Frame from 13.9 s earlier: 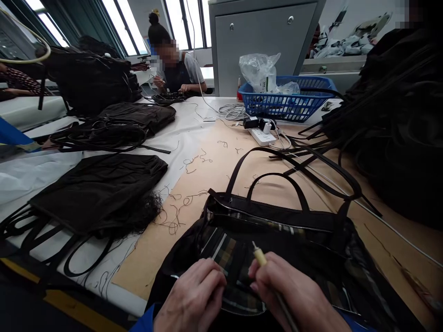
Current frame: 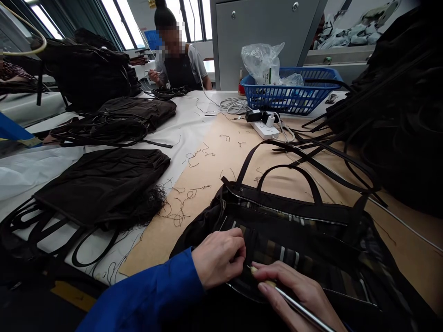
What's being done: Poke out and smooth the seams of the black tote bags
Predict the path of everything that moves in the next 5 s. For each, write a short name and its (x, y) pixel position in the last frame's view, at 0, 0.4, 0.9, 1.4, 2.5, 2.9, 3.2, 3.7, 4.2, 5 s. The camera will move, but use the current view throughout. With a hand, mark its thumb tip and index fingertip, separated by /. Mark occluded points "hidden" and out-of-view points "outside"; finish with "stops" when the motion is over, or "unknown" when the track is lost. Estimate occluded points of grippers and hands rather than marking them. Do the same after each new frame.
black tote bag with plaid lining: (294, 254) (292, 254) (291, 256) (293, 258) (293, 253) (291, 255) (289, 254) (287, 251) (285, 251) (284, 248)
metal awl with yellowish tip: (289, 299) (287, 299) (288, 301) (289, 302) (301, 289) (286, 283) (263, 283) (270, 279) (270, 279) (273, 277)
left hand: (237, 259)/(242, 265) (238, 259)/(241, 266) (237, 258)/(240, 264) (237, 259)/(243, 265) (238, 253)/(241, 260) (241, 250)/(244, 258) (237, 251)/(241, 258) (241, 263)/(242, 265) (237, 244)/(241, 246) (236, 265)/(244, 272)
right hand: (262, 285)/(254, 280) (259, 286)/(250, 276) (261, 286)/(252, 280) (261, 286)/(252, 281) (276, 272)/(264, 272) (262, 267)/(262, 275) (252, 259)/(248, 276) (253, 262)/(256, 275) (253, 260)/(256, 276) (256, 267)/(258, 279)

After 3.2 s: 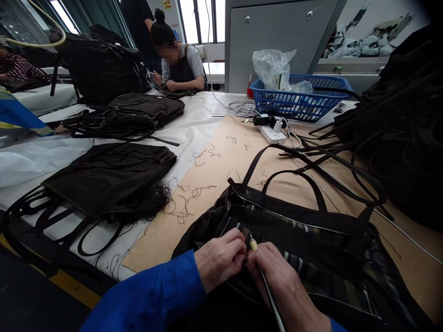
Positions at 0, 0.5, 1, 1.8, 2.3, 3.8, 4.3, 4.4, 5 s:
black tote bag with plaid lining: (294, 258) (291, 255) (290, 255) (288, 252) (286, 253) (286, 256) (288, 258) (290, 257) (286, 255)
metal awl with yellowish tip: (267, 286) (274, 282) (274, 282) (277, 280) (258, 284) hidden hidden hidden (311, 283)
left hand: (241, 252)/(245, 259) (244, 264)/(245, 267) (242, 244)/(245, 247) (239, 266)/(246, 273) (246, 269)/(241, 277) (224, 262)/(237, 273) (217, 234)/(233, 237) (238, 257)/(249, 255) (240, 256)/(245, 265)
right hand: (256, 260)/(251, 277) (257, 264)/(259, 277) (258, 262)/(260, 278) (260, 269)/(262, 281) (257, 270)/(247, 287) unknown

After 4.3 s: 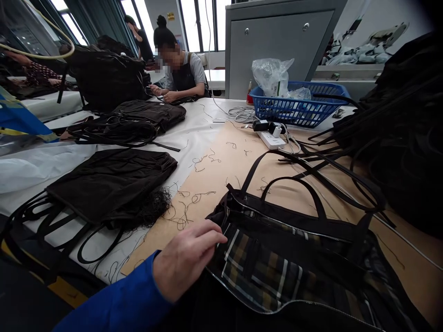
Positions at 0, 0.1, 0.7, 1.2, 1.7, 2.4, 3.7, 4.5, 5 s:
black tote bag with plaid lining: (287, 267) (290, 266) (286, 264) (282, 260) (282, 261) (283, 262) (281, 257) (283, 253) (280, 250)
metal awl with yellowish tip: hidden hidden (310, 294) (306, 292) (296, 300) (292, 302) (293, 276) (298, 265) (262, 271)
left hand: (216, 242)/(232, 245) (237, 266)/(248, 263) (239, 265)/(245, 274) (242, 268)/(251, 271) (240, 267)/(246, 276) (241, 268)/(246, 276) (227, 258)/(227, 264) (214, 247)/(222, 246) (209, 251)/(217, 255)

